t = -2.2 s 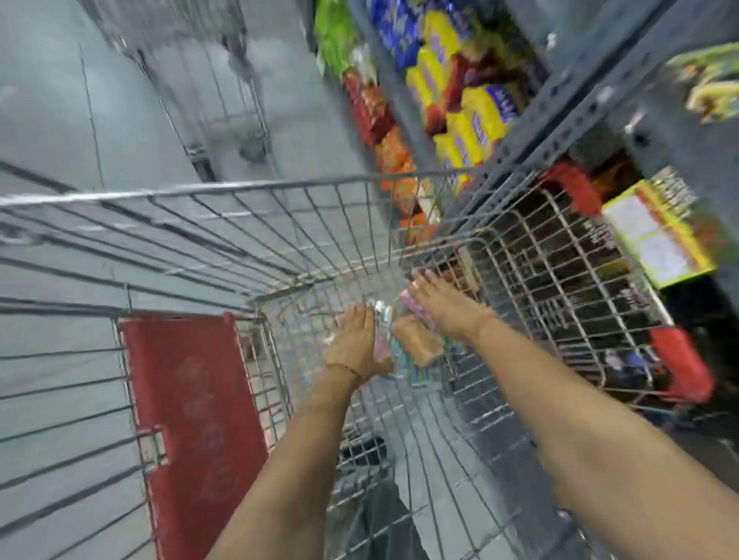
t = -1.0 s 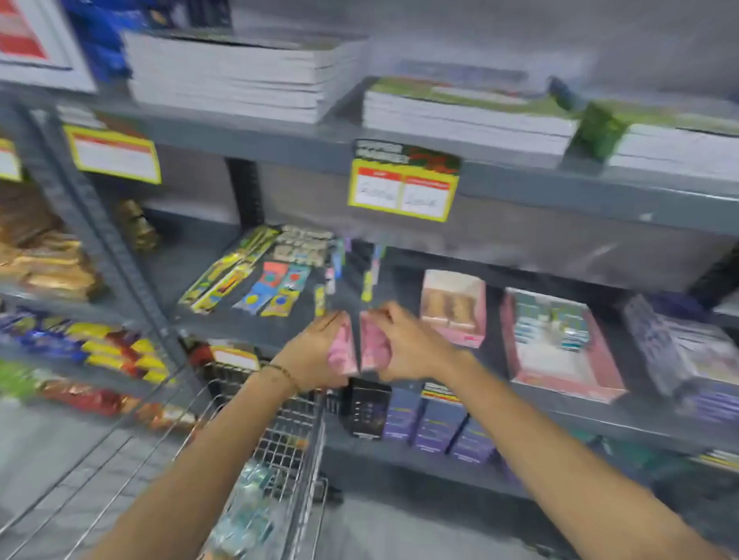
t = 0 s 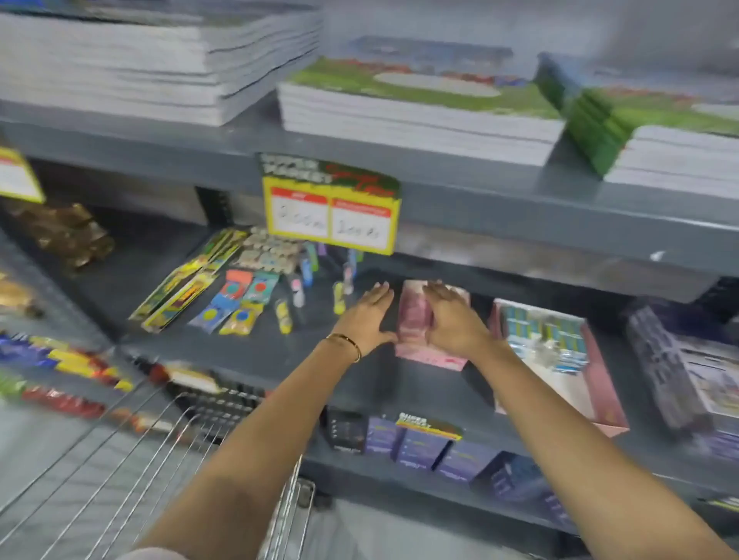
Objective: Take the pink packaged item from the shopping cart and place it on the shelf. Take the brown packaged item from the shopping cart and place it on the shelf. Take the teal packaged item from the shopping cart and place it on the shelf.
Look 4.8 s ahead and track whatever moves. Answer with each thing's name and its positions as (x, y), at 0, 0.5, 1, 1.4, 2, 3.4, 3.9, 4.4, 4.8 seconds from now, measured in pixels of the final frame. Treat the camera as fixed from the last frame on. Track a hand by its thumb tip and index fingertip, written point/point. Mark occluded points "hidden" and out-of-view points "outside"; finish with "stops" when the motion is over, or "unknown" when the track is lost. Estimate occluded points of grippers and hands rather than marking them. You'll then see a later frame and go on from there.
brown packet: hidden outside outside outside (274, 357) hidden hidden hidden (412, 306)
brown packet: outside outside outside outside (304, 351) hidden hidden hidden (442, 311)
teal striped pack: (156, 558) (156, 558) (156, 558) (156, 558) hidden hidden (162, 559) (154, 523) (266, 403)
teal striped pack: hidden (216, 498) (216, 498) (216, 498) (216, 498) (216, 498) (205, 510) (183, 496) (304, 396)
left hand: (395, 332)/(389, 284) (136, 556)/(90, 516) outside outside (284, 378)/(286, 340) (148, 540)/(102, 497) outside/(143, 534) (170, 544)/(148, 499) (281, 439)/(277, 374)
right hand: (429, 330)/(424, 285) (176, 502)/(145, 481) outside outside (313, 382)/(308, 316) (188, 476)/(157, 458) (225, 491)/(193, 485) (197, 513)/(176, 465) (321, 423)/(310, 357)

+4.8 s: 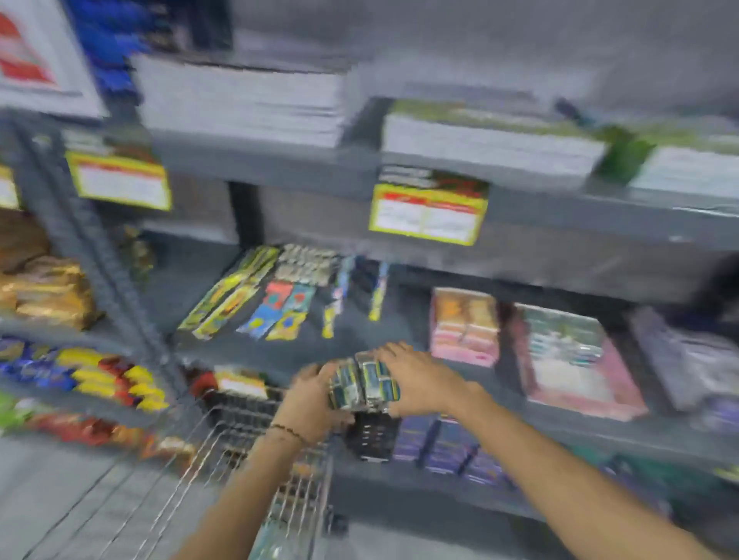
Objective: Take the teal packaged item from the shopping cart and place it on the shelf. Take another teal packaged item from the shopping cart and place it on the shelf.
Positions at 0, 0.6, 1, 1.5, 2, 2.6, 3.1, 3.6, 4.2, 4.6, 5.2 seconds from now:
teal striped pack: (345, 387) (593, 368) (579, 380) (579, 379) (581, 378) hidden hidden hidden hidden hidden hidden
teal striped pack: (378, 381) (621, 379) (611, 386) (606, 384) (625, 391) hidden hidden hidden hidden hidden hidden
teal striped pack: hidden hidden hidden hidden hidden hidden outside (231, 503) (510, 356) (565, 371) (571, 380)
teal striped pack: (260, 554) (260, 554) (260, 554) (260, 554) (260, 554) (260, 554) outside (251, 486) (547, 357) (595, 383) (589, 386)
left hand: (354, 423)/(344, 365) (578, 390)/(578, 358) (551, 381)/(558, 367) (550, 376)/(560, 373) (436, 352)/(411, 310) outside/(186, 537) outside/(225, 543) (235, 525)/(220, 478) (502, 382)/(507, 327) (555, 388)/(559, 353) (554, 377)/(557, 371)
right hand: (388, 409)/(373, 350) (610, 400)/(595, 369) (610, 398)/(591, 380) (601, 394)/(595, 384) (461, 350)/(445, 319) (253, 533)/(229, 518) outside/(243, 533) (261, 502)/(248, 457) (557, 379)/(553, 329) (609, 400)/(595, 373) (602, 388)/(589, 379)

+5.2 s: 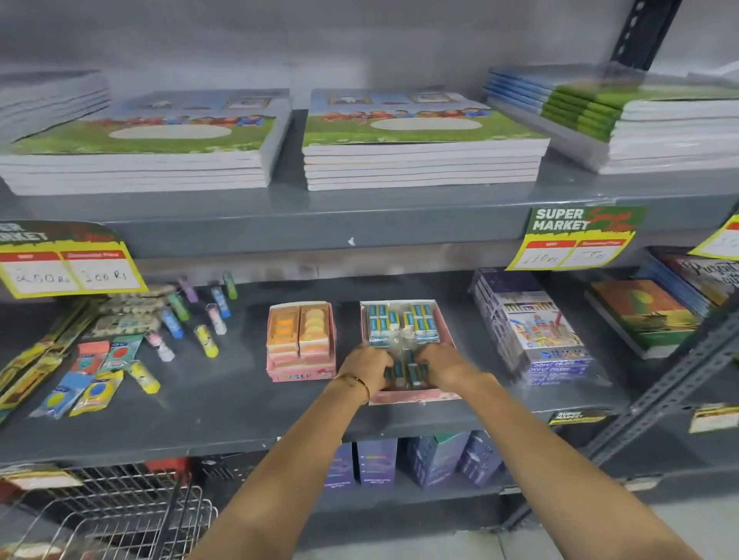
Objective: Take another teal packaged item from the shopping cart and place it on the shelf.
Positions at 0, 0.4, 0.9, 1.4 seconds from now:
teal striped pack: (395, 373) (389, 368) (381, 361) (381, 361)
left hand: (383, 373)/(389, 365) (306, 343)/(312, 318) (271, 351)/(286, 330) (281, 347)/(292, 325)
right hand: (426, 371)/(419, 364) (351, 336)/(337, 326) (327, 349)/(309, 321) (320, 346)/(305, 316)

